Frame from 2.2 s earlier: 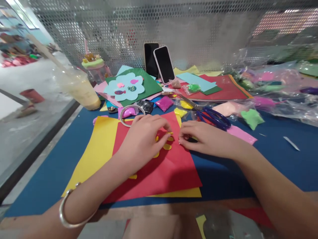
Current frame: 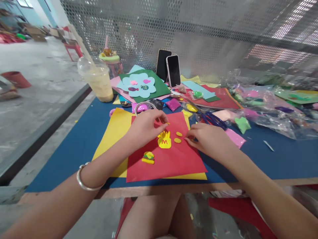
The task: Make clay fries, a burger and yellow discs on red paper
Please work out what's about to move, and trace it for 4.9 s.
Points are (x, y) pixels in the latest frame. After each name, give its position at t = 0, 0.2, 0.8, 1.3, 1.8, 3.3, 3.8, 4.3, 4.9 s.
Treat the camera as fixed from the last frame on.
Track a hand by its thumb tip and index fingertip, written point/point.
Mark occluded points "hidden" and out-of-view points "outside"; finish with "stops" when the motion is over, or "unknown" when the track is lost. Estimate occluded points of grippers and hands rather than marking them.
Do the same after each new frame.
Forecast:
small yellow clay disc: (168, 123) (168, 124) (168, 125) (169, 126) (172, 129) (185, 135) stops
left hand: (165, 125)/(166, 125) (165, 125)/(166, 126) (167, 126)/(166, 127) (166, 127)/(166, 129) (171, 130)/(172, 131) (189, 135)/(188, 136) (185, 136)/(186, 136) (190, 139)/(188, 138) (188, 139)/(185, 139)
right hand: (189, 137)/(188, 139) (188, 137)/(188, 139) (188, 137)/(189, 140) (191, 136)/(189, 138) (187, 137)/(186, 138) (200, 126)/(198, 129) (198, 133)/(193, 134) (197, 134)/(188, 136) (196, 135)/(187, 135)

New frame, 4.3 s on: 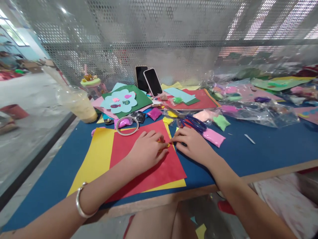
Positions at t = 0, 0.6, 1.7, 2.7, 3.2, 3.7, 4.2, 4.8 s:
white tape roll: (128, 125) (128, 125) (128, 125) (128, 125) (128, 125) (129, 125) (132, 123) (187, 143)
left hand: (168, 148)/(169, 146) (166, 149)/(166, 148) (165, 149)/(168, 148) (115, 172)/(117, 154) (118, 172)/(115, 156) (138, 131)/(134, 132) (140, 122)/(135, 131) (145, 171)/(157, 143)
right hand: (177, 142)/(170, 144) (176, 142)/(168, 143) (177, 144)/(170, 147) (200, 141)/(193, 139) (268, 133)/(255, 126) (213, 133)/(203, 134) (209, 131)/(198, 129) (203, 153)/(197, 154)

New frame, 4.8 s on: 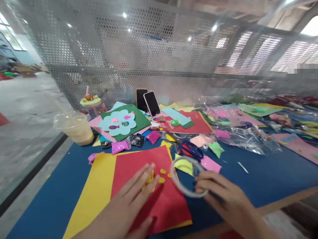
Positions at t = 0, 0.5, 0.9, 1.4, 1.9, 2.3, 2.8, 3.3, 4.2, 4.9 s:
white tape roll: (189, 177) (230, 163) stops
left hand: (149, 215)/(162, 183) (99, 216)/(106, 184) (133, 180)/(141, 178) (146, 173)/(148, 176) (147, 174)/(147, 178) (147, 177)/(149, 178) (147, 180)/(151, 178) (140, 181)/(150, 177) (139, 171)/(147, 168) (142, 172)/(147, 173)
right hand: (206, 191)/(201, 192) (229, 171)/(227, 157) (193, 173)/(185, 169) (173, 168)/(167, 171) (171, 174)/(164, 176) (165, 182)/(157, 183) (164, 183)/(155, 183) (164, 183)/(155, 183) (171, 172)/(161, 171) (174, 168)/(166, 168)

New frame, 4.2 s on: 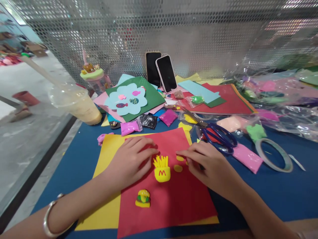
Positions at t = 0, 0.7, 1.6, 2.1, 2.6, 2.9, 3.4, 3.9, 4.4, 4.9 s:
left hand: (151, 158)/(159, 154) (154, 158)/(160, 159) (154, 157)/(160, 161) (152, 152)/(159, 153) (155, 108)/(159, 106) (162, 79)/(159, 77) (159, 69)/(155, 62) (157, 70)/(150, 52) (159, 70)/(151, 53) (149, 73)/(148, 60)
right hand: (190, 160)/(178, 157) (195, 157)/(184, 155) (199, 159)/(191, 159) (215, 142)/(209, 134) (209, 137)/(210, 130) (208, 136)/(208, 130) (207, 136)/(205, 131) stops

